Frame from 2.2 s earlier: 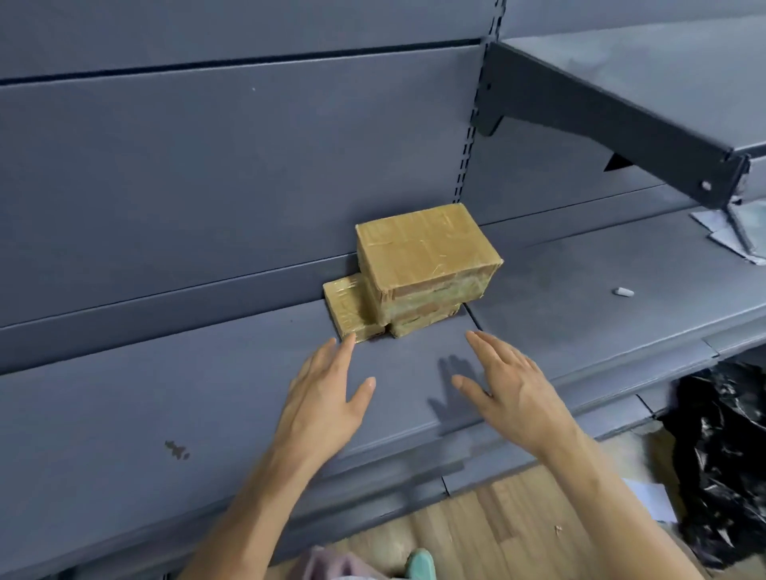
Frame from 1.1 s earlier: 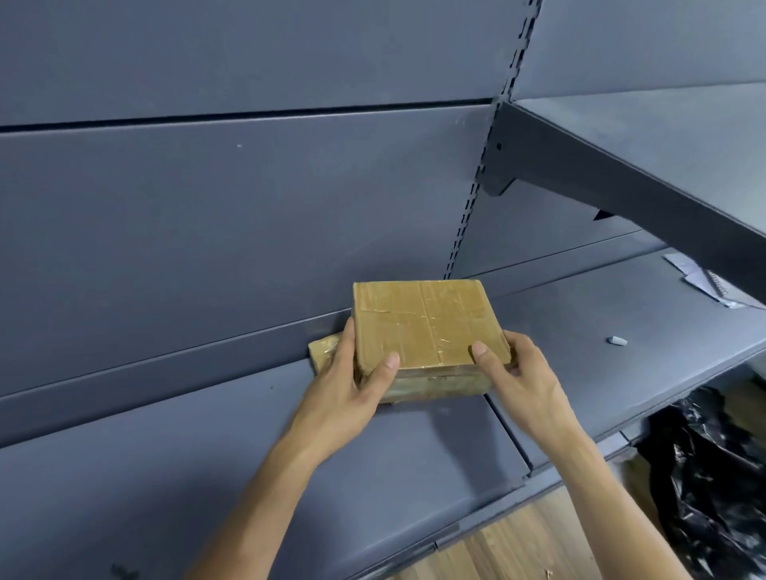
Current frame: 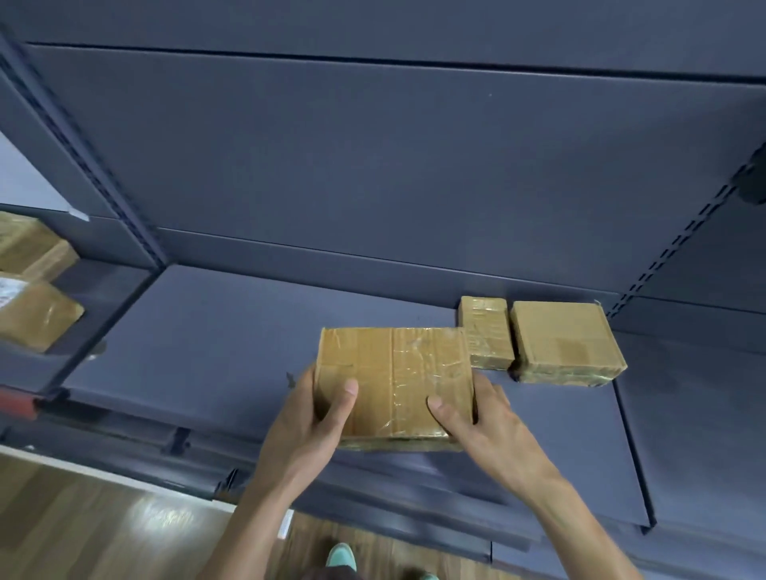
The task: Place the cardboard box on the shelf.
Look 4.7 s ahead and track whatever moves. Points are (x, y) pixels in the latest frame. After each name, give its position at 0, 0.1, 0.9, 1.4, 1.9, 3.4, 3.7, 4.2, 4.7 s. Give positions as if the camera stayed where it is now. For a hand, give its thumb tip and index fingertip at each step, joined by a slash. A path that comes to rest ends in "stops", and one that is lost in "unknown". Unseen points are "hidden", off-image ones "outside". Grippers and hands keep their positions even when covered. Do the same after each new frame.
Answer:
large taped cardboard box with red-edged sticker: (394, 385) (379, 382) (360, 382) (344, 366) (337, 364) (349, 370) (348, 379) (278, 388) (21, 467)
left hand: (350, 379)/(343, 378) (335, 372)/(330, 370) (323, 357)/(329, 351) (299, 334)/(304, 322) (275, 324)/(287, 317) (299, 367)/(313, 357) (291, 384)/(299, 362) (206, 413)/(206, 385) outside
right hand: (433, 395)/(447, 372) (416, 391)/(433, 369) (391, 372)/(417, 388) (382, 358)/(423, 344) (380, 354)/(409, 347) (379, 384)/(389, 375) (382, 401)/(397, 371) (318, 398)/(332, 368) (74, 436)/(106, 402)

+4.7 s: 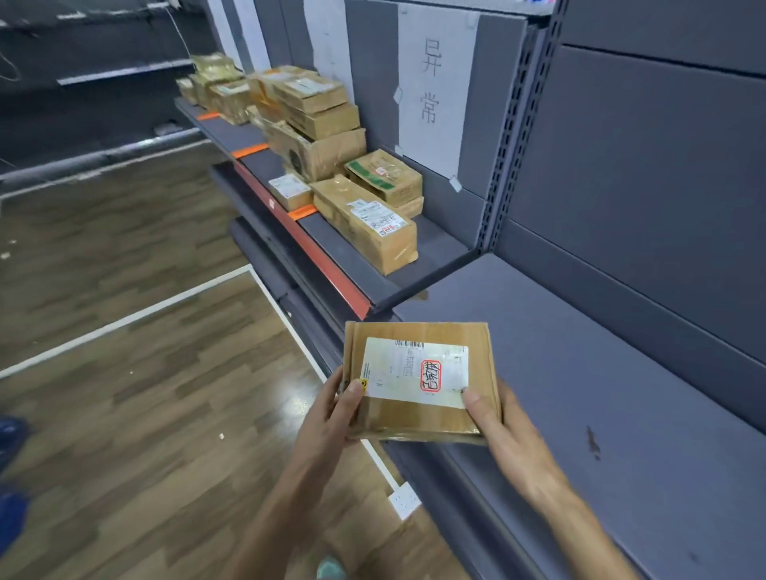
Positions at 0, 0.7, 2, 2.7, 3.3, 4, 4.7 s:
large taped cardboard box with red-edged sticker: (419, 379) (230, 283) (160, 153) (209, 114) (237, 115) (235, 115) (229, 109)
left hand: (355, 381)/(358, 361) (188, 300)/(199, 294) (140, 161)/(152, 170) (199, 119)/(210, 131) (237, 117)/(249, 125) (240, 121)/(244, 123) (235, 128)/(252, 116)
right hand: (472, 385)/(478, 364) (281, 287)/(298, 279) (189, 163)/(208, 170) (234, 129)/(244, 138) (252, 135)/(273, 150) (261, 138)/(275, 151) (246, 138)/(266, 133)

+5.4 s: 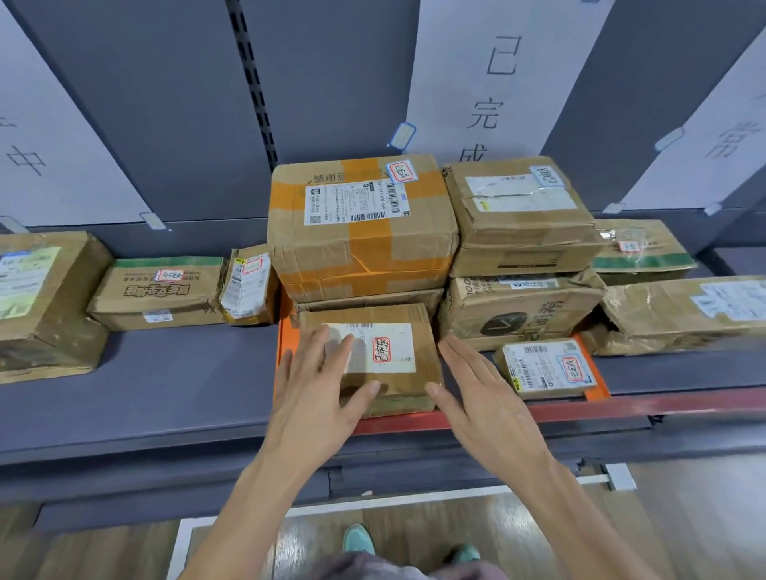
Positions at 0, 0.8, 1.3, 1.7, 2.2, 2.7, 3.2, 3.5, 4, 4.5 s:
left hand: (374, 377)/(350, 330) (729, 487)/(705, 413) outside outside outside outside outside outside outside outside
right hand: (435, 383)/(442, 336) outside outside outside outside outside outside outside outside outside

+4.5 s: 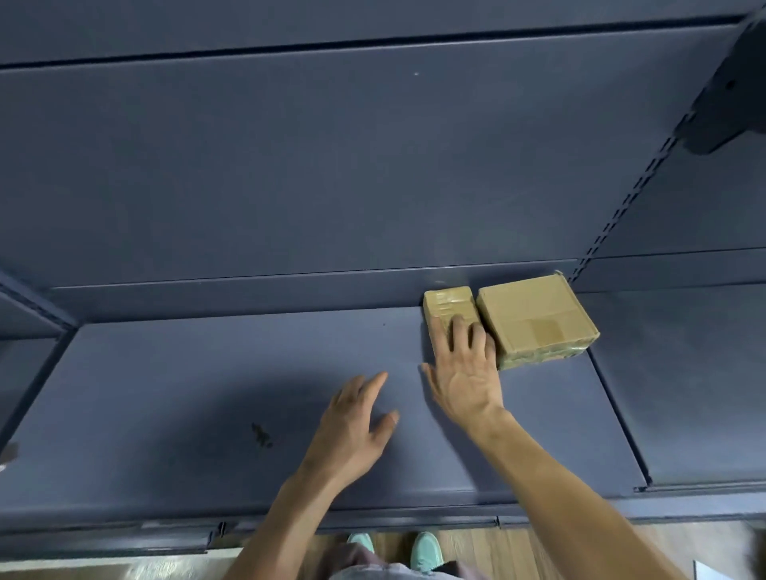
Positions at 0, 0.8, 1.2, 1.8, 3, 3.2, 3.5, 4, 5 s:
small narrow cardboard box with blue-edged sticker: (452, 318) (412, 353) (422, 352) (421, 376) (345, 410) (270, 445) (117, 531) outside outside
left hand: (391, 408)/(379, 367) (418, 350)/(437, 349) (432, 353)/(426, 343) (398, 350)/(417, 355) (293, 459)/(268, 420) (211, 501)/(179, 457) outside outside outside
right hand: (426, 365)/(443, 315) (426, 388)/(422, 338) (432, 373)/(443, 316) (431, 370)/(445, 322) (346, 400)/(345, 354) (262, 438)/(259, 386) (93, 531)/(83, 474) outside outside

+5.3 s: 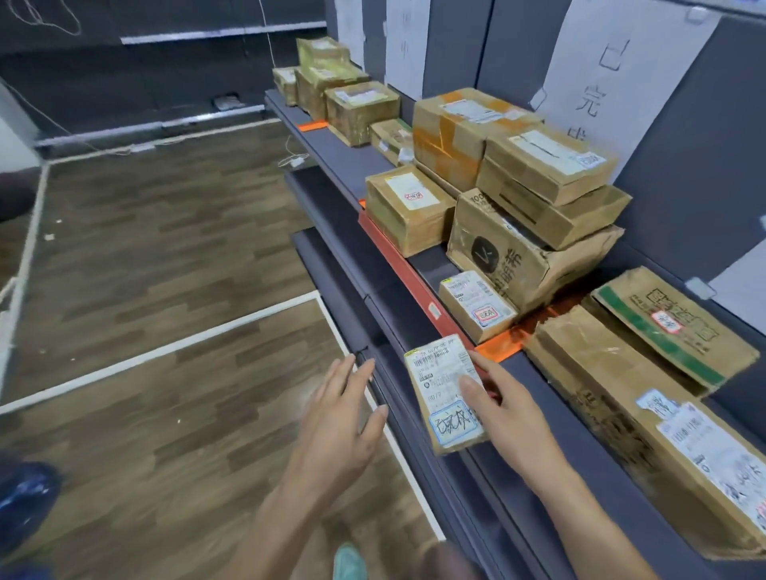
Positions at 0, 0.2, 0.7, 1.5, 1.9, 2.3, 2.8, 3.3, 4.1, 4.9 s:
small narrow cardboard box with blue-edged sticker: (448, 393) (434, 364) (435, 281) (445, 261) (451, 247) (445, 253) (445, 261) (442, 259) (437, 251) (438, 254)
left hand: (381, 401)/(368, 352) (384, 362)/(376, 318) (412, 286)/(410, 239) (425, 263)/(464, 218) (431, 255)/(465, 216) (427, 256)/(459, 221) (428, 261)/(460, 231) (417, 247)/(434, 246) (401, 238)/(418, 229) (413, 278)/(435, 267)
right hand: (462, 380)/(462, 352) (450, 348)/(450, 328) (451, 266)/(448, 257) (461, 239)/(456, 240) (455, 249)/(487, 233) (440, 272)/(478, 240) (442, 276)/(477, 248) (437, 281)/(472, 249) (428, 268)/(458, 251) (456, 310)/(477, 289)

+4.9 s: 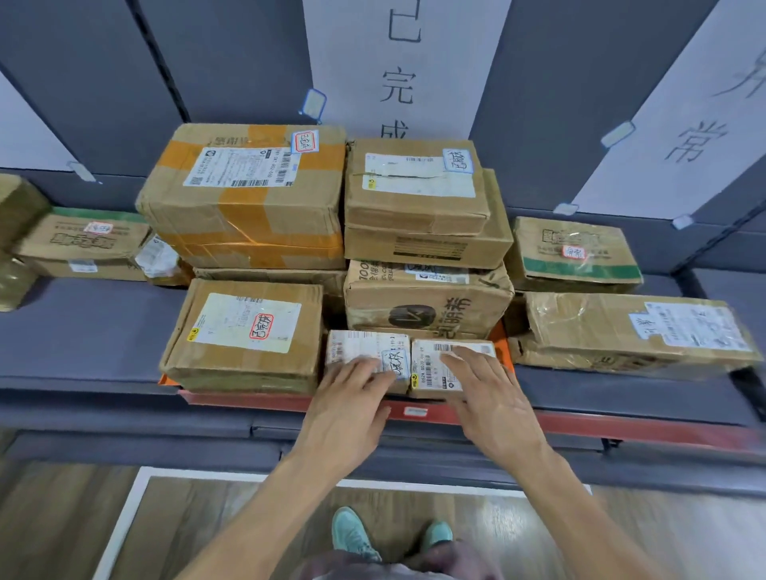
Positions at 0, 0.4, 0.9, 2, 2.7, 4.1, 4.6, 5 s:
left hand: (380, 417)/(389, 381) (404, 421)/(408, 384) (551, 464)/(549, 405) outside outside outside outside outside
right hand: (454, 399)/(445, 357) (452, 403)/(450, 363) (604, 462)/(604, 409) outside outside outside outside outside

